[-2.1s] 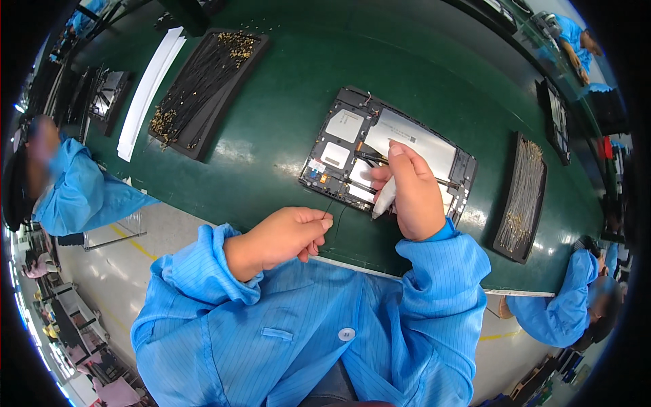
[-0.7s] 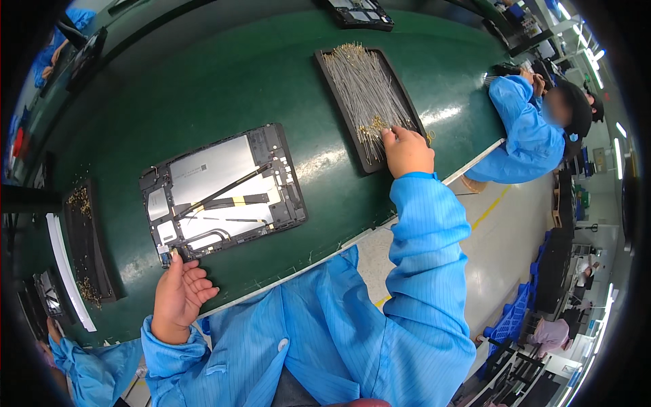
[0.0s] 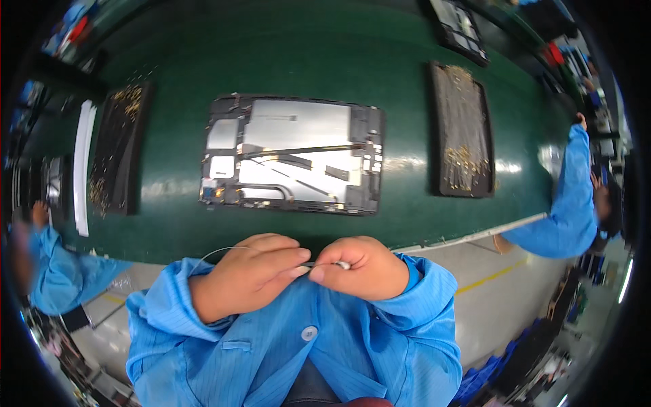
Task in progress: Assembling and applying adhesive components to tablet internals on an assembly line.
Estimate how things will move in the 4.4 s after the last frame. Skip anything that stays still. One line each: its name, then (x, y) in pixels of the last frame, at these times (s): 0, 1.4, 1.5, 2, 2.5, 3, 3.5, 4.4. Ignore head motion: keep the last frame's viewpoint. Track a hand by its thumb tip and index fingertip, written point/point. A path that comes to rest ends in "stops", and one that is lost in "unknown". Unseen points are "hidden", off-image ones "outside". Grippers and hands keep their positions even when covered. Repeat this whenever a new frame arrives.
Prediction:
open tablet chassis: (293, 155) (293, 155) (293, 155) (293, 155) (293, 155) (282, 167) (236, 55) (119, 37)
open tablet chassis: (460, 28) (460, 28) (460, 28) (460, 28) (460, 28) (460, 28) (460, 28) outside
white tape-wrapped pressing tool: (344, 266) (346, 207) (351, 206) (337, 221) (393, 222) (386, 243) (347, 118) (375, 34)
left hand: (294, 275)/(298, 254) (307, 217)/(309, 205) (306, 217)/(309, 206) (306, 220)/(311, 208) (183, 166)/(173, 157) (192, 184)/(196, 183) (207, 151)/(199, 142) (219, 164)/(203, 155)
right hand: (323, 269)/(323, 267) (370, 206)/(374, 182) (379, 204)/(378, 182) (310, 213)/(315, 204) (416, 182)/(403, 175) (374, 207)/(366, 224) (336, 59)/(327, 78) (387, 5)/(375, 15)

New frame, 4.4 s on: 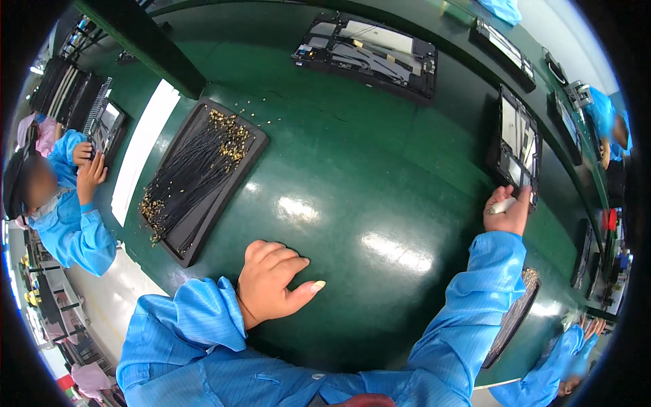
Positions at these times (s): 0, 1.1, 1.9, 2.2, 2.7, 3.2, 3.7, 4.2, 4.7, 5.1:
open tablet chassis: (517, 142) (356, 323) (376, 296) stops
white tape-wrapped pressing tool: (500, 206) (261, 347) (316, 368) (322, 363) (321, 367) (343, 373) (349, 364) (351, 347) stops
thin black antenna cable: hidden hidden hidden hidden (263, 297) (307, 360) (259, 324) stops
left hand: (317, 284)/(305, 264) (335, 264)/(336, 259) (209, 173)/(207, 171) (198, 180)/(197, 176) (247, 275)/(246, 275) (284, 329)/(291, 335) (313, 330)/(322, 328) stops
right hand: (527, 185)/(513, 187) (269, 366)/(269, 351) (293, 349)/(288, 334) (298, 343)/(295, 326) (301, 347)/(296, 328) (343, 348)/(334, 337) (367, 345)/(368, 318) (368, 352)/(387, 332) (373, 347)/(386, 328) (362, 347)/(377, 330)

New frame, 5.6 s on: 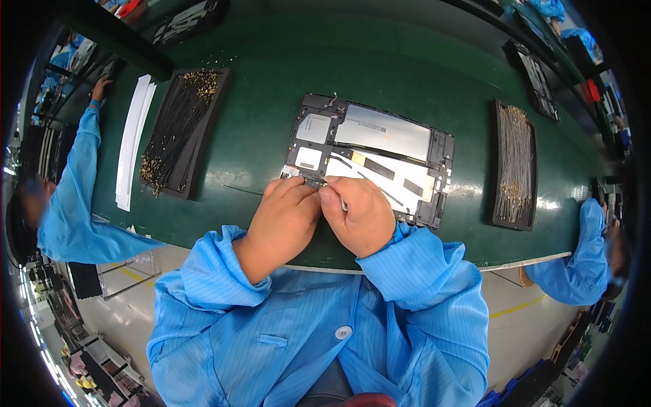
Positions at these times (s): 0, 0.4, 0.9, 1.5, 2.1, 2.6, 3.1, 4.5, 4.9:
white tape-wrapped pressing tool: (344, 205) (367, 195) (375, 193) (351, 171) hidden hidden hidden (422, 216) (416, 214)
thin black antenna cable: (258, 193) (266, 175) (293, 169) (329, 163) (346, 132) stops
thin gray antenna cable: hidden hidden hidden hidden hidden hidden (530, 201) (384, 210) (387, 210)
left hand: (313, 212)/(321, 197) (266, 186)/(274, 193) (293, 238)/(287, 218) (312, 222)/(311, 210) (283, 198)/(287, 201) (291, 200)/(293, 202) (295, 208)/(296, 205) (375, 217)/(380, 209) (375, 216)/(381, 206)
right hand: (323, 195)/(329, 181) (385, 170)/(379, 155) (401, 167)/(392, 153) (337, 173)/(339, 156) (491, 158)/(486, 158) (511, 204)/(510, 206) (537, 222)/(530, 218) (447, 219)/(447, 195) (427, 213)/(430, 199)

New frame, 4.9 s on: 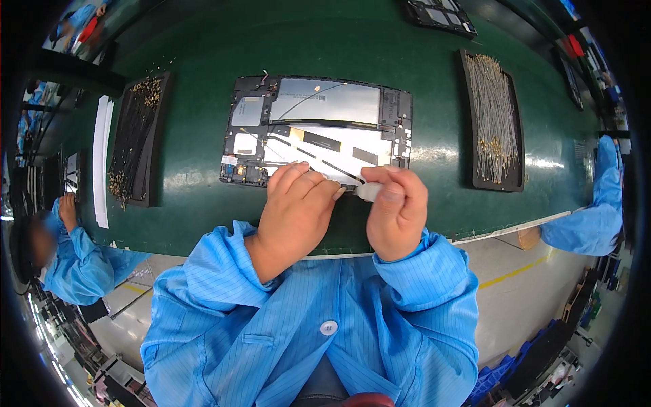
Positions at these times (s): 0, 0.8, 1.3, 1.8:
open tablet chassis: (317, 133) (317, 133) (306, 113) (226, 8)
white tape-wrapped pressing tool: (369, 191) (416, 227) (393, 193) (329, 43)
thin black antenna cable: (287, 112) (287, 112) (270, 83) outside
left hand: (331, 198)/(334, 186) (219, 174)/(213, 161) (218, 144)/(208, 125) (222, 141)/(210, 132)
right hand: (382, 188)/(385, 171) (419, 181)/(418, 175) (381, 135)/(370, 142) (331, 0)/(340, 9)

